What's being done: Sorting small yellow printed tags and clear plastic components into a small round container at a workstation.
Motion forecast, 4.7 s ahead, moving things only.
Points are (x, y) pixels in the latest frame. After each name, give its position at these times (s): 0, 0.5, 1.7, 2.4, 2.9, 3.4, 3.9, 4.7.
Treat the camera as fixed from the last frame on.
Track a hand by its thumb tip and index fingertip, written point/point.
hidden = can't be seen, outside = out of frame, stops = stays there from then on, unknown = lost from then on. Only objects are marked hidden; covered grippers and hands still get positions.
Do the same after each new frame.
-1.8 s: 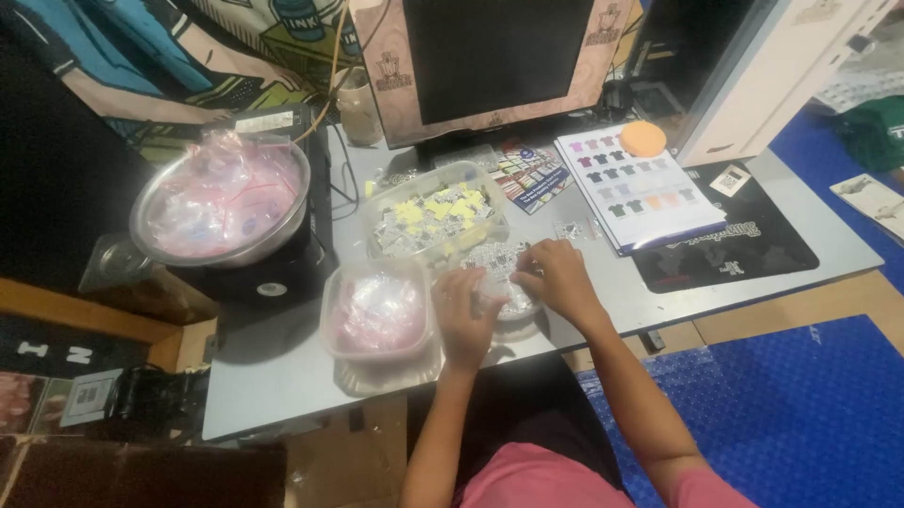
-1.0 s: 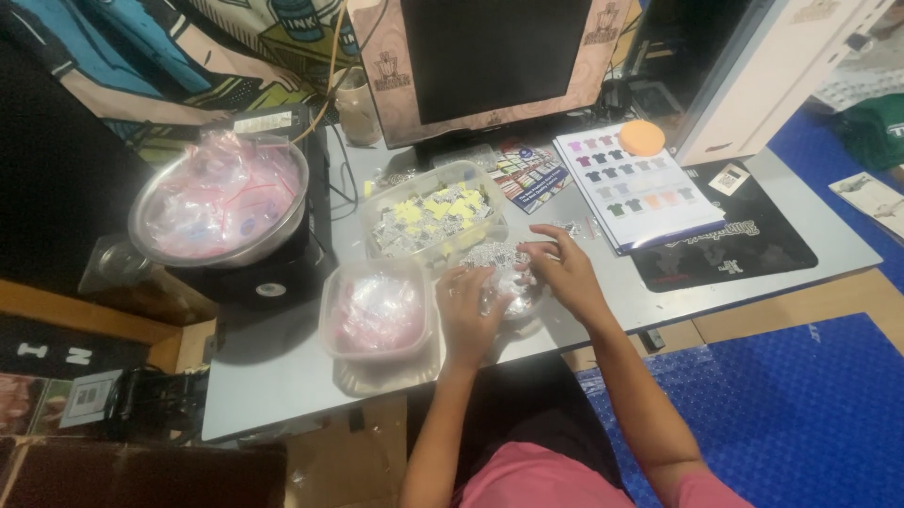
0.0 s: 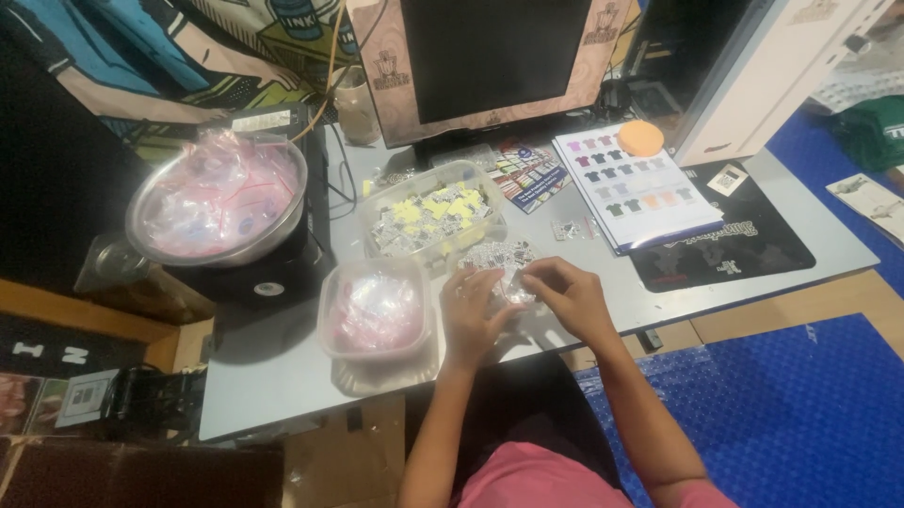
left hand: (526, 308)/(500, 274) (530, 311)/(508, 275) (528, 314)/(514, 281) (527, 317)/(512, 283) (527, 317)/(511, 283) (531, 319)/(511, 283) (538, 330)/(496, 268) (489, 291)/(481, 270)
right hand: (517, 279)/(520, 268) (520, 293)/(518, 283) (513, 300)/(514, 270) (508, 306)/(507, 274) (508, 303)/(506, 275) (516, 303)/(508, 275) (518, 297)/(512, 266) (529, 295)/(534, 268)

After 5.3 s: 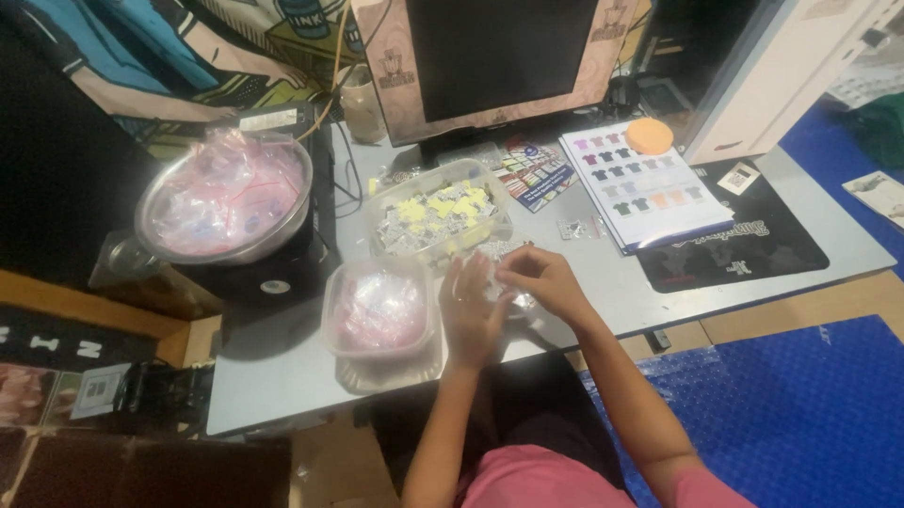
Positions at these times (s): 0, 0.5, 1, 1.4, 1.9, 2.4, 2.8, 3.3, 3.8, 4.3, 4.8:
small clear plastic zip bag: (496, 285) (488, 286) (486, 285) (482, 285) (483, 281) (480, 283) (516, 290) (517, 282) (498, 276) (483, 249) (488, 249)
left hand: (518, 292)/(487, 260) (508, 302)/(479, 274) (489, 307)/(464, 268) (498, 301)/(472, 265) (507, 298)/(474, 263) (513, 296)/(476, 262) (540, 300)/(513, 270) (542, 290)/(511, 264) (520, 285)/(492, 254) (503, 259)/(476, 227) (505, 260)/(478, 229)
right hand: (493, 277)/(497, 268) (501, 268)/(498, 258) (499, 263)/(496, 259) (496, 264)/(498, 255) (502, 279)/(495, 253) (490, 277)/(488, 259) (505, 257)/(508, 258) (516, 232)/(518, 235) (511, 222)/(508, 233) (520, 216)/(525, 210) (500, 232)/(507, 222)

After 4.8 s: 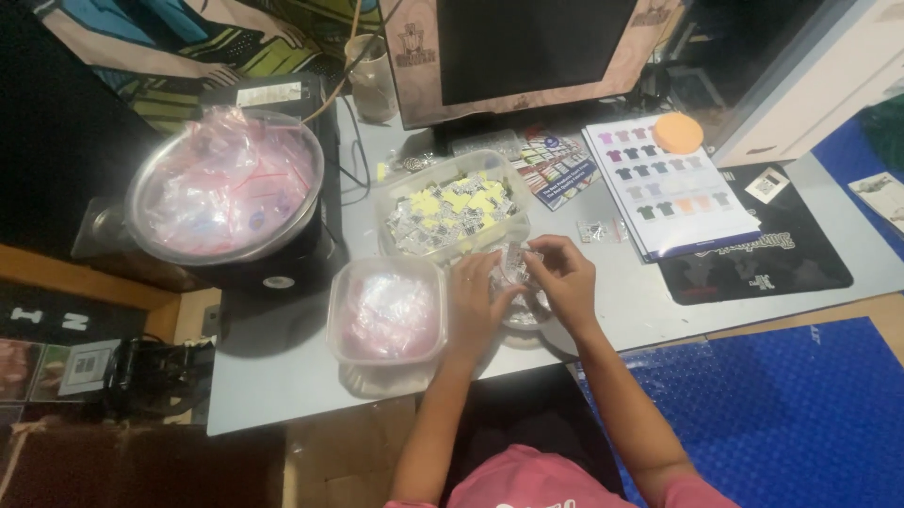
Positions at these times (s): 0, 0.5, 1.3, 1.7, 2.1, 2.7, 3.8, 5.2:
left hand: (527, 290)/(500, 255) (521, 290)/(495, 254) (503, 278)/(502, 263) (503, 277)/(503, 275) (499, 276)/(500, 277) (489, 273)/(468, 247) (499, 276)/(470, 246) (490, 271)/(473, 246)
right hand: (521, 257)/(530, 246) (514, 265)/(514, 257) (506, 281)/(512, 258) (502, 289)/(504, 266) (502, 290)/(505, 269) (505, 285)/(510, 264) (502, 280)/(501, 259) (512, 275)/(517, 257)

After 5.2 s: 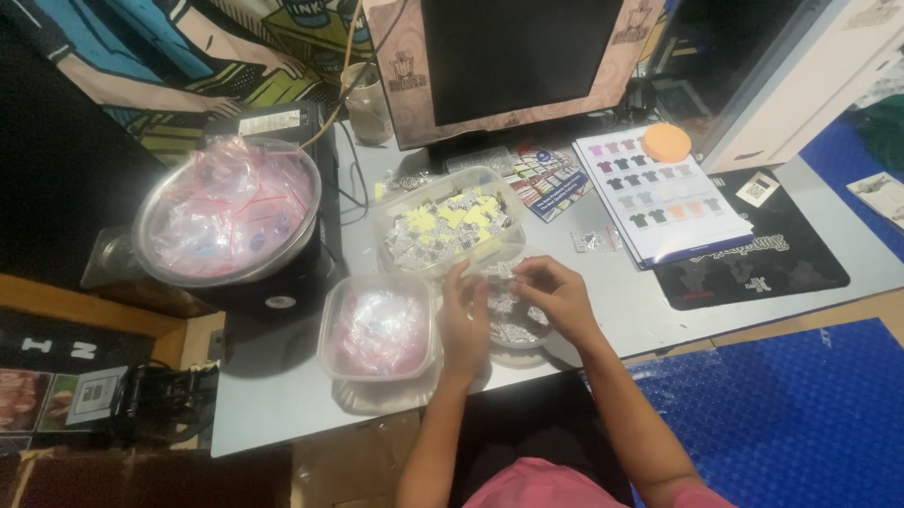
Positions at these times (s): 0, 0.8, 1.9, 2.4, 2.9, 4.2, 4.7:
small clear plastic zip bag: (496, 284) (497, 286) (501, 290) (505, 292) (502, 291) (510, 301) (496, 286)
left hand: (484, 284)/(467, 260) (487, 288)/(468, 266) (481, 282)/(490, 285) (496, 288)/(492, 285) (489, 288)/(489, 283) (529, 315)/(516, 279) (519, 300)/(481, 271)
right hand: (506, 287)/(510, 269) (502, 296)/(501, 281) (516, 291)/(515, 281) (509, 295)/(514, 284) (511, 296)/(510, 286) (512, 295)/(506, 284) (525, 272)/(514, 261)

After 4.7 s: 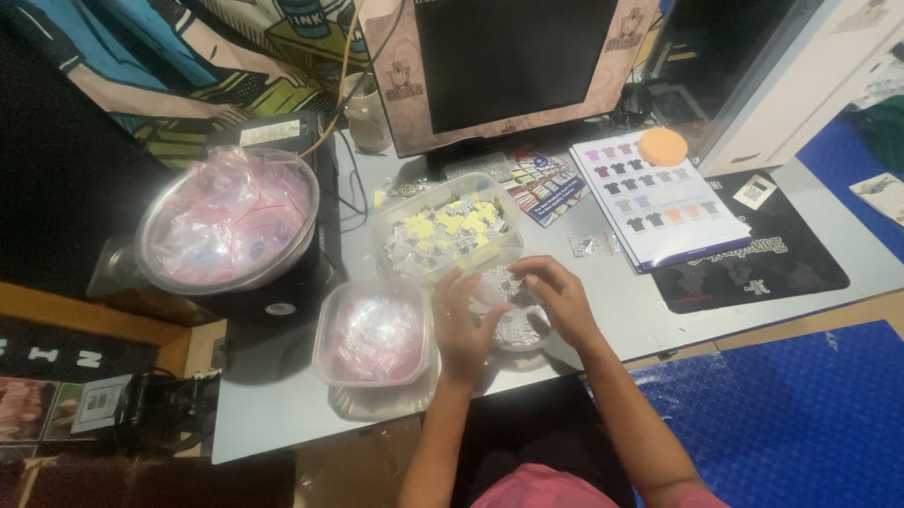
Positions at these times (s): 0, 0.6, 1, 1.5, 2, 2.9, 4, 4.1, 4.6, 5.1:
left hand: (516, 303)/(477, 275) (501, 305)/(459, 281) (509, 300)/(474, 273) (513, 300)/(489, 272) (514, 301)/(489, 271) (513, 306)/(507, 278) (497, 299)/(464, 267) (501, 300)/(465, 267) (491, 295)/(465, 275) (484, 292)/(486, 285)
right hand: (522, 276)/(511, 265) (503, 297)/(497, 274) (502, 292)/(499, 267) (510, 274)/(525, 260) (506, 285)/(511, 275) (502, 298)/(518, 272) (508, 308)/(514, 258) (507, 309)/(512, 260) (505, 305)/(505, 260) (506, 296)/(514, 261)

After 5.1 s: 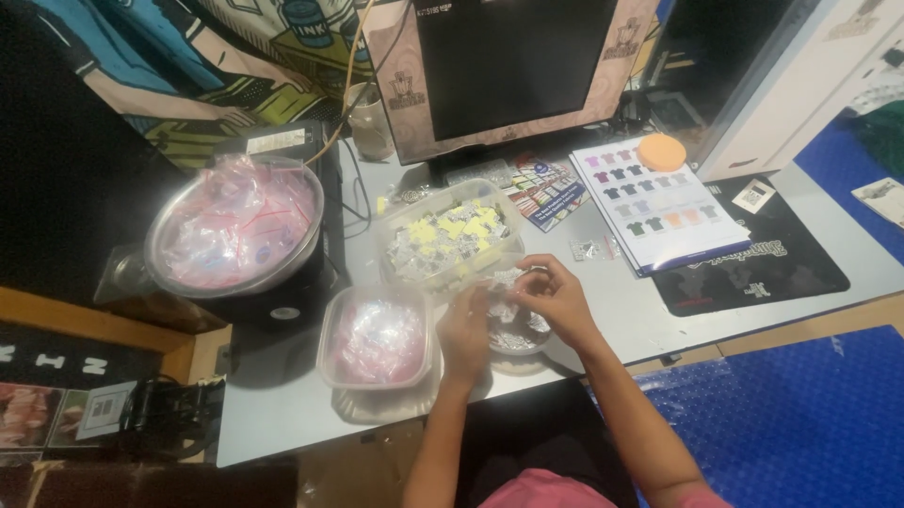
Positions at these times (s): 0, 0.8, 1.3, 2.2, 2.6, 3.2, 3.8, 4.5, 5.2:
right hand: (507, 301)/(515, 265) (506, 304)/(507, 269) (513, 294)/(519, 266) (510, 298)/(516, 269) (503, 305)/(505, 278) (501, 305)/(511, 282) (494, 310)/(501, 306) (505, 304)/(510, 292) (515, 290)/(530, 286)

